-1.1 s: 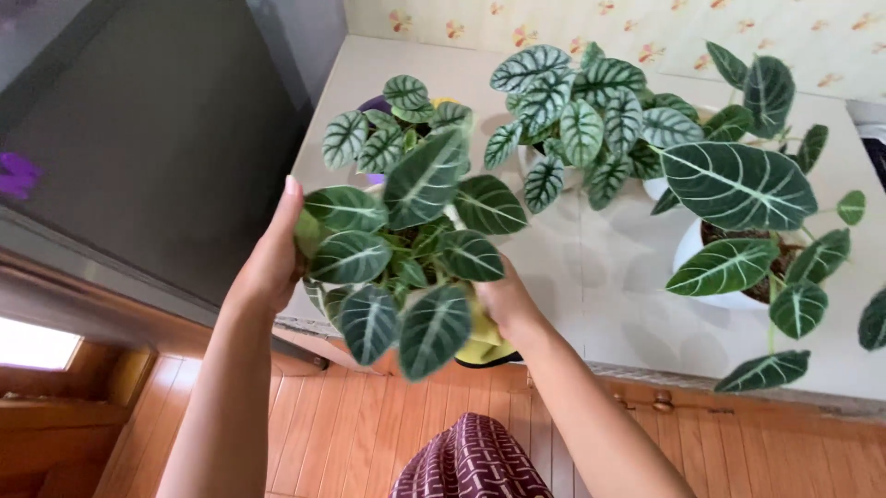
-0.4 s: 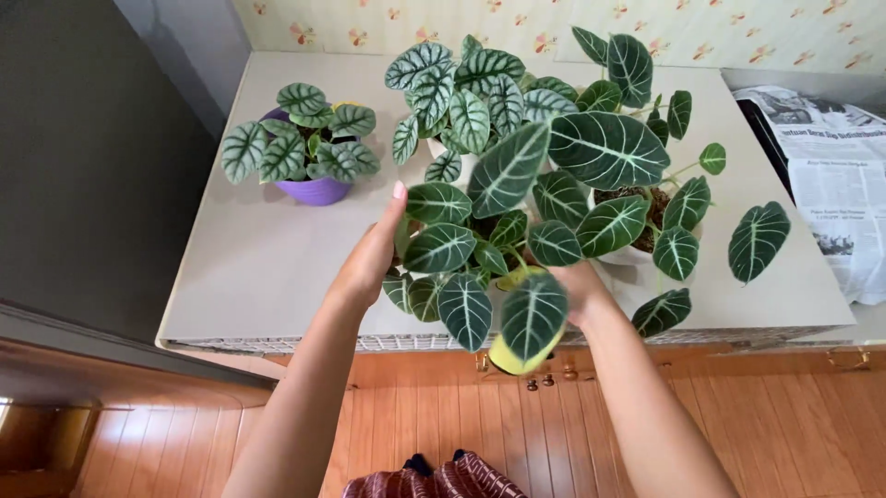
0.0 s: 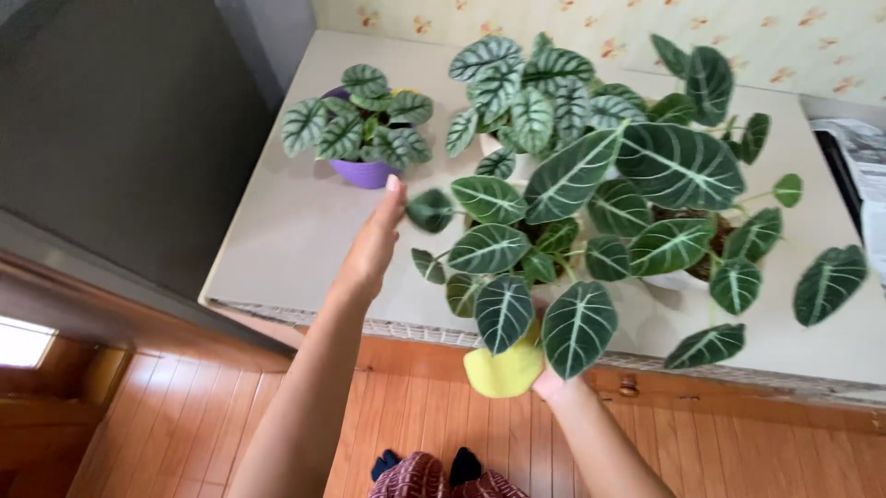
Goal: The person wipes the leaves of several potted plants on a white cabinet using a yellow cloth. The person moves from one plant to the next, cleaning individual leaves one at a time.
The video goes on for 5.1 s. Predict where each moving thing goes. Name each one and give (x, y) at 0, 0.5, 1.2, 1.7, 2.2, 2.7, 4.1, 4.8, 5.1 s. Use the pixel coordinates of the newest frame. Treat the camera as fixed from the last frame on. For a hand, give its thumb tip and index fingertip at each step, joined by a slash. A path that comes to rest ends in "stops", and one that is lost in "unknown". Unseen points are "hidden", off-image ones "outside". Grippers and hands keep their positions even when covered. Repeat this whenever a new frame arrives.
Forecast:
silvery plant in purple pot: (360, 136) (350, 127) (339, 179) (314, 201) stops
yellow cloth with black trim: (504, 365) (327, 271) (331, 296) (353, 333) (346, 305) (331, 300) (324, 324) (292, 315) (287, 297)
left hand: (394, 175)/(401, 187) (346, 157)/(329, 156) (314, 210)/(320, 189) (316, 276)/(316, 257) (343, 250)/(342, 236) (294, 230)/(354, 230) (296, 283)/(293, 272) (248, 253)/(305, 246) (233, 254)/(307, 240)
right hand: (494, 309)/(480, 297) (365, 193)/(379, 185) (340, 269)/(384, 255) (370, 295)/(381, 275) (347, 255)/(348, 230) (344, 247)/(329, 230) (325, 303)/(333, 276) (303, 277)/(286, 266) (300, 262)/(280, 244)

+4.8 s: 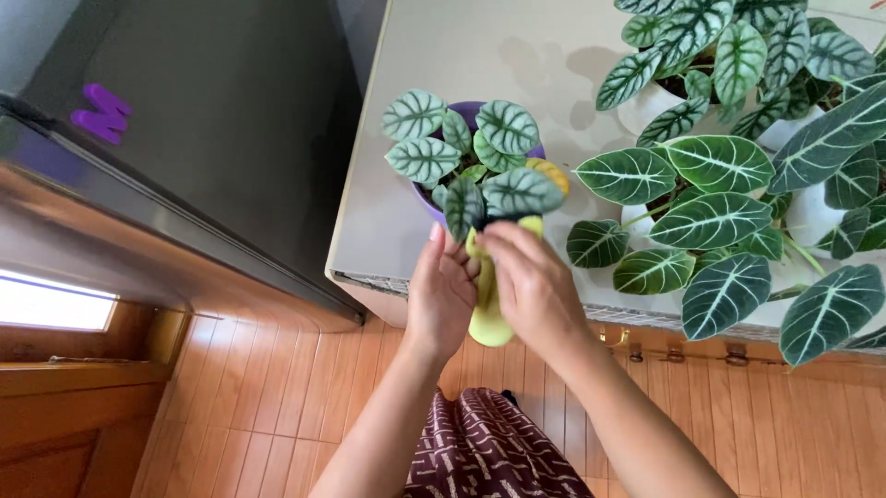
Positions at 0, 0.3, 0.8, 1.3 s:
yellow cloth with black trim: (490, 297) (487, 278) (491, 285) (557, 284)
left hand: (430, 226)/(481, 217) (421, 228)/(485, 210) (441, 240)/(472, 219) (533, 257)/(515, 232)
right hand: (499, 255)/(477, 241) (500, 237)/(475, 216) (508, 261)/(477, 240) (569, 242)/(558, 215)

